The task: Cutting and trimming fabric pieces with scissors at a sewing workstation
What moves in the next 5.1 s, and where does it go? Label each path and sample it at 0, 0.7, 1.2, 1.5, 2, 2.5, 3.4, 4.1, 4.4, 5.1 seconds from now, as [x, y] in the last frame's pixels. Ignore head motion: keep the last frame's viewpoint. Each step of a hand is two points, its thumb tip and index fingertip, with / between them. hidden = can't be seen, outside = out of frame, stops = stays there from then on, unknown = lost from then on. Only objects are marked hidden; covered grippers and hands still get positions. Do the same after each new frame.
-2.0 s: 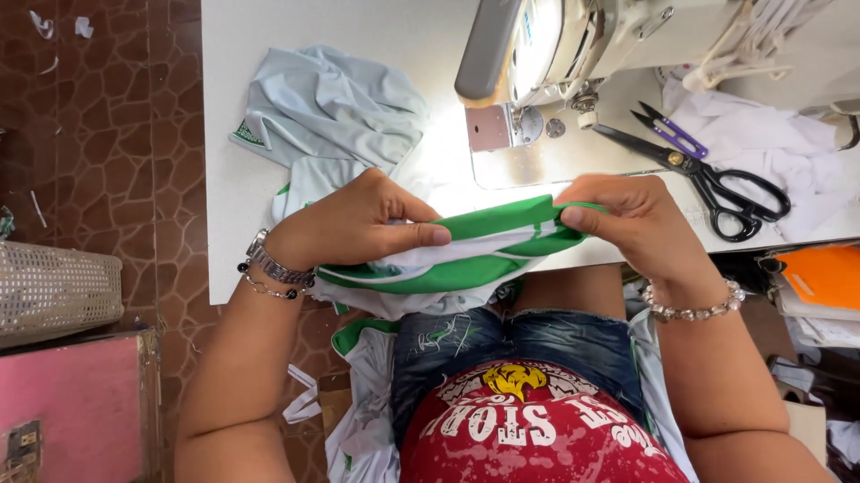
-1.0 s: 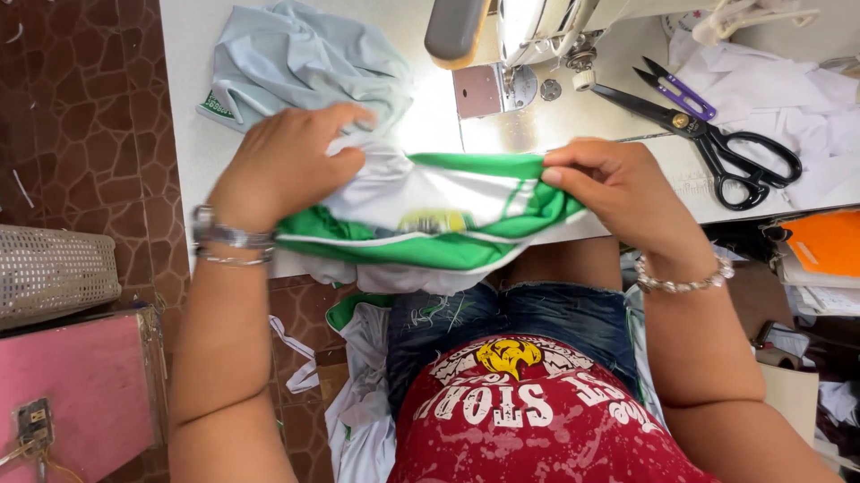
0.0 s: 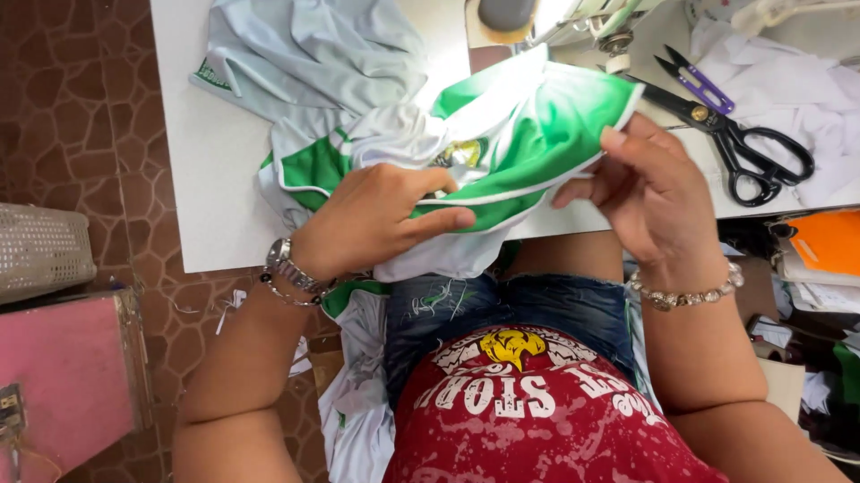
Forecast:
green and white jersey: [396, 141] [400, 174] [344, 183] [381, 187] [401, 132] [392, 144] [408, 151] [395, 150] stops
left hand: [472, 218]/[442, 206] [545, 196]/[530, 154] [228, 123]/[210, 70] [470, 168]/[503, 90] [524, 144]/[552, 142] [525, 164]/[503, 162] [456, 99]/[462, 118] [516, 176]/[523, 120] [522, 169]/[525, 116] [508, 127]/[524, 105]
right hand: [603, 134]/[575, 116] [600, 208]/[575, 175] [521, 255]/[506, 242] [564, 190]/[543, 173] [610, 177]/[607, 170] [590, 165]/[584, 177] [539, 169]/[528, 130] [539, 168]/[528, 129] [529, 173]/[527, 123] [530, 176]/[529, 127]

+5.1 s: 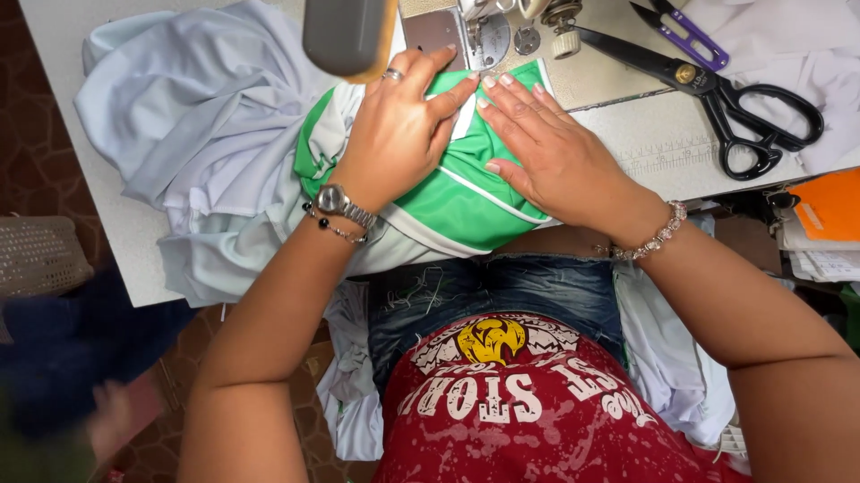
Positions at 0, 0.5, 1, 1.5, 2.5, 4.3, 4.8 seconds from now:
green and white jersey: [320, 150] [316, 156] [317, 157] [310, 146] [296, 120] [313, 122] [307, 119]
left hand: [457, 110]/[473, 80] [470, 165]/[478, 107] [482, 144]/[480, 82] [472, 142]/[474, 68] [462, 117]/[483, 67] [467, 111]/[494, 59] [463, 109]/[489, 55]
right hand: [487, 166]/[481, 107] [503, 154]/[482, 104] [511, 129]/[486, 82] [510, 115]/[486, 68] [509, 93]/[492, 40] unknown

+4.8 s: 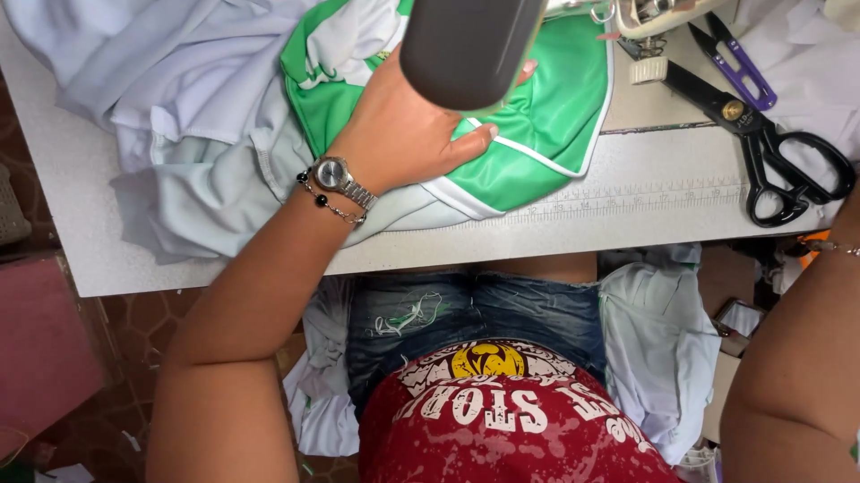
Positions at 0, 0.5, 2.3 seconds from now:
green and white jersey: [309, 107] [304, 108] [294, 166]
left hand: [488, 118]/[530, 64] [489, 124]/[527, 69] [469, 139]/[509, 130]

